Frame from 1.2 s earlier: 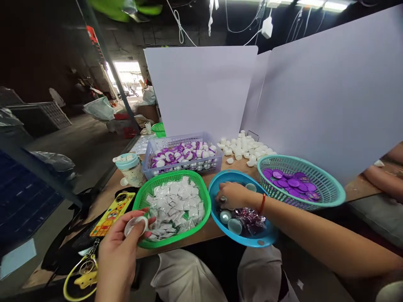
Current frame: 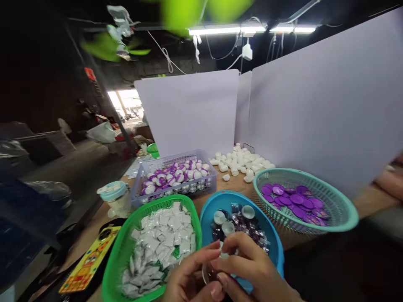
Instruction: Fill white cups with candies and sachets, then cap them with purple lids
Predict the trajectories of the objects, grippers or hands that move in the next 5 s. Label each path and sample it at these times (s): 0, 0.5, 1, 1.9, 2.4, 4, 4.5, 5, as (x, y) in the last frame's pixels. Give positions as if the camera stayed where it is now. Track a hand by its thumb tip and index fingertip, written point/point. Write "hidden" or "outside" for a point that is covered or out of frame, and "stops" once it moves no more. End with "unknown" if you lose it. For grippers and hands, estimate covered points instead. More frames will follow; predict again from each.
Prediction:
white cup: hidden hidden (203, 264) (202, 251) (200, 256) (180, 239) (199, 169) hidden
purple lid: hidden hidden (272, 197) (205, 239) (200, 241) (176, 231) hidden hidden
right hand: (220, 273)/(211, 272) (277, 205)/(269, 197) (270, 207)/(271, 203) (200, 277)/(199, 240) (203, 271)/(196, 244) (171, 256)/(172, 235) (199, 173)/(201, 166) (202, 184)/(204, 177)

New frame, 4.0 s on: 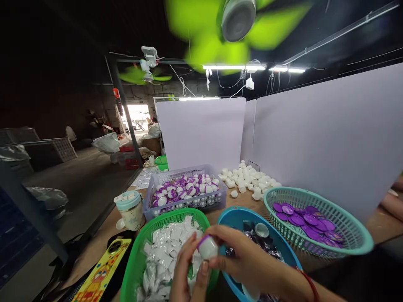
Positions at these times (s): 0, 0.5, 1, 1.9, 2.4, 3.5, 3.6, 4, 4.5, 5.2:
white cup: (208, 248) (212, 182) hidden hidden hidden hidden hidden hidden hidden hidden
white cup: (245, 246) (245, 246) (245, 246) (241, 244) (244, 254) (261, 257) (252, 253) (248, 259) (244, 259) (252, 275)
purple lid: hidden hidden hidden hidden hidden hidden hidden hidden (298, 211) (252, 252)
white sachet: hidden hidden hidden (233, 240) (254, 257) hidden hidden hidden hidden hidden
left hand: (199, 257)/(201, 241) (170, 301)/(179, 299) (169, 296)/(174, 299) (239, 240)/(235, 249) (249, 251)/(244, 262) (263, 245)/(260, 259) (254, 244)/(249, 255) (254, 257)/(242, 255) (262, 274)/(249, 268) (268, 298)/(248, 268)
right hand: (204, 264)/(200, 244) (212, 187)/(214, 180) (215, 198)/(216, 191) (250, 252)/(249, 253) (268, 265)/(264, 266) (290, 241)/(279, 229) (301, 221)/(290, 212) (300, 222)/(299, 221) (292, 204)/(298, 209) (255, 253)/(243, 249)

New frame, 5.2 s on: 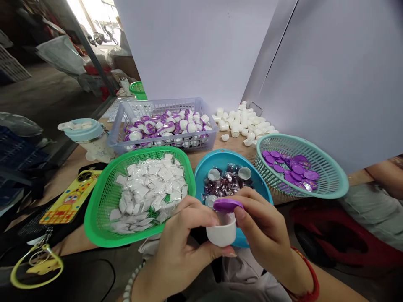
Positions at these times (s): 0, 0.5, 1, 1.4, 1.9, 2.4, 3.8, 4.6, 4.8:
white cup: (221, 231) (225, 237) (217, 226) (213, 217) (211, 219) (203, 203) hidden hidden hidden
purple lid: (228, 205) (223, 216) (219, 212) (217, 203) (209, 205) (198, 193) hidden hidden hidden
left hand: (234, 250)/(217, 225) (216, 237)/(232, 235) (229, 244)/(215, 206) (210, 222)/(209, 200) (208, 219)/(205, 207) (198, 216)/(194, 193) (76, 196)/(14, 151) (145, 217)/(157, 208) (139, 202)/(145, 202)
right hand: (232, 206)/(217, 201) (230, 253)/(214, 213) (206, 275)/(207, 224) (218, 231)/(217, 204) (218, 234)/(214, 204) (210, 208)/(203, 195) (70, 168)/(66, 168) (230, 197)/(216, 190) (233, 195)/(229, 198)

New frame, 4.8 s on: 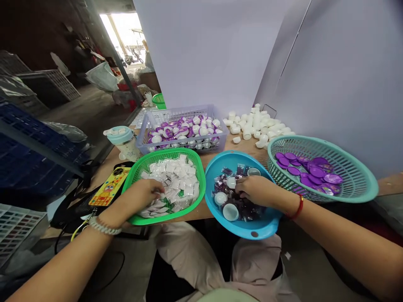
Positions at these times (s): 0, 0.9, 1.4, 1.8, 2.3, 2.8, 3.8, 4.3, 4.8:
white cup: (220, 199) (224, 186) (233, 187) (244, 198) (252, 231) (236, 221) (233, 218) (230, 213) (238, 213)
purple lid: hidden hidden hidden hidden hidden (292, 156) (235, 206) (226, 200) (231, 196)
white sachet: (161, 190) (250, 182) (268, 179) (261, 187) (264, 216) (245, 208) hidden hidden hidden
dark wrapped candy: hidden (255, 188) (266, 183) (265, 200) (269, 223) (249, 211) hidden hidden hidden
left hand: (159, 193)/(163, 193) (239, 186)/(241, 172) (247, 194)/(245, 181) (271, 201)/(261, 184) (274, 234)/(267, 233) (260, 231)/(245, 205) (252, 238)/(222, 193) (247, 218)/(227, 201) (230, 200)/(227, 199)
right hand: (242, 194)/(239, 196) (256, 184)/(261, 184) (269, 183)/(271, 180) (265, 192)/(270, 193) (284, 187)/(281, 178) (287, 163)/(285, 160) (244, 207)/(229, 202) (223, 226)/(226, 203) (231, 220)/(232, 197)

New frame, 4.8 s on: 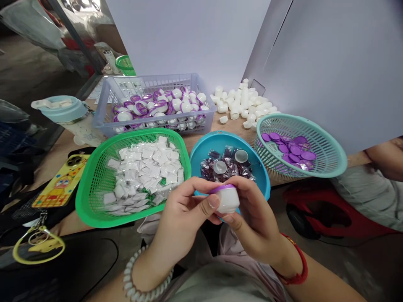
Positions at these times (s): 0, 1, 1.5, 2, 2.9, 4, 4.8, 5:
white cup: (227, 200) (188, 192) (196, 104) (201, 102) hidden hidden hidden hidden
purple lid: (224, 188) (183, 177) hidden hidden hidden hidden hidden hidden
white cup: (220, 167) (220, 167) (220, 167) (220, 167) (216, 166) (212, 175) (199, 177) (205, 176)
white sachet: hidden hidden hidden hidden (213, 160) (221, 172) (208, 174) (215, 174)
dark wrapped candy: hidden hidden hidden hidden hidden (225, 178) (207, 182) (212, 181)
left hand: (223, 195)/(219, 192) (177, 198)/(181, 180) (141, 197)/(150, 176) unknown
right hand: (223, 215)/(224, 189) (186, 209)/(185, 176) (195, 109)/(192, 102) (198, 110)/(199, 107) (219, 176)/(213, 157) (229, 175)/(234, 180) (281, 155)/(284, 148) (276, 153)/(277, 145)

